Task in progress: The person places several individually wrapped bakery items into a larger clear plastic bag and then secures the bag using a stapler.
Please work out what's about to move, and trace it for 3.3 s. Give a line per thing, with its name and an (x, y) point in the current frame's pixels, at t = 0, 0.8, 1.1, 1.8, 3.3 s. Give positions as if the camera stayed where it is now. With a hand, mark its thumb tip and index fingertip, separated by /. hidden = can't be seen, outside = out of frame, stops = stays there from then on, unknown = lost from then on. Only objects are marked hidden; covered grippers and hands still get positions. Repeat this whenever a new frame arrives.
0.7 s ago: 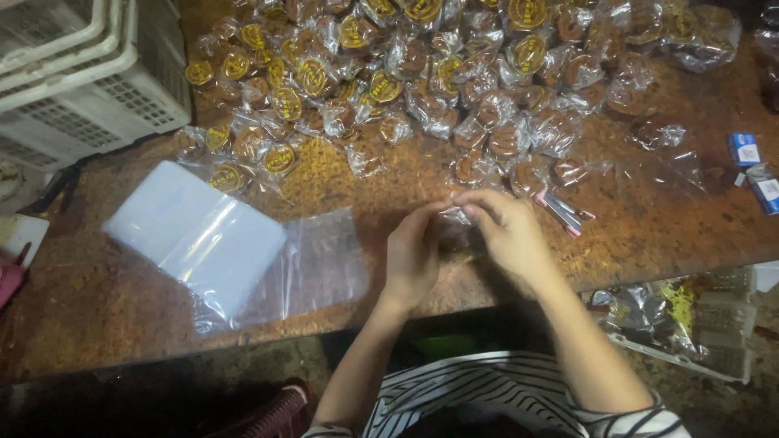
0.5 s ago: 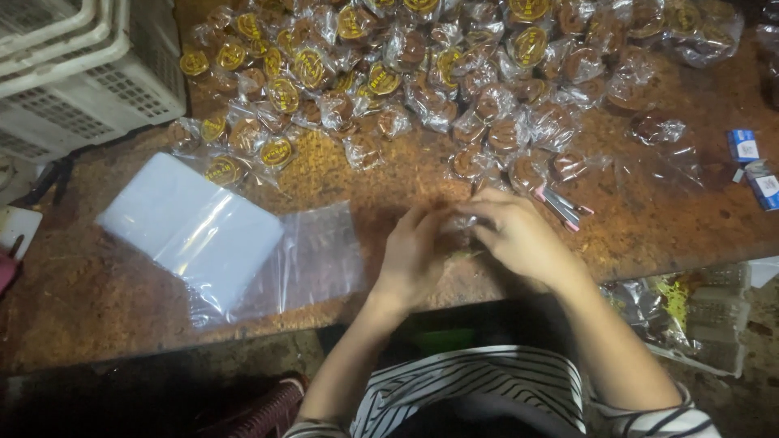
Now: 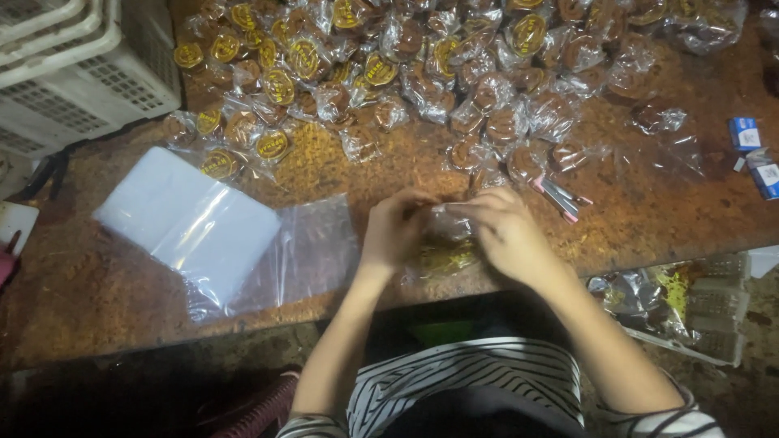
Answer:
clear plastic bag of wrapped pastries: (444, 247) (466, 254) (467, 244) (444, 251) (556, 258)
pink and metal stapler: (560, 198) (551, 195) (549, 195) (467, 231) (495, 215)
left hand: (431, 211)/(440, 203) (447, 259)/(449, 248) (453, 251)/(445, 238) (439, 255)/(431, 257) (483, 255)/(442, 206)
right hand: (476, 227)/(456, 213) (507, 217)/(503, 203) (553, 206)/(564, 190) (445, 216)/(458, 224) (579, 284)/(592, 240)

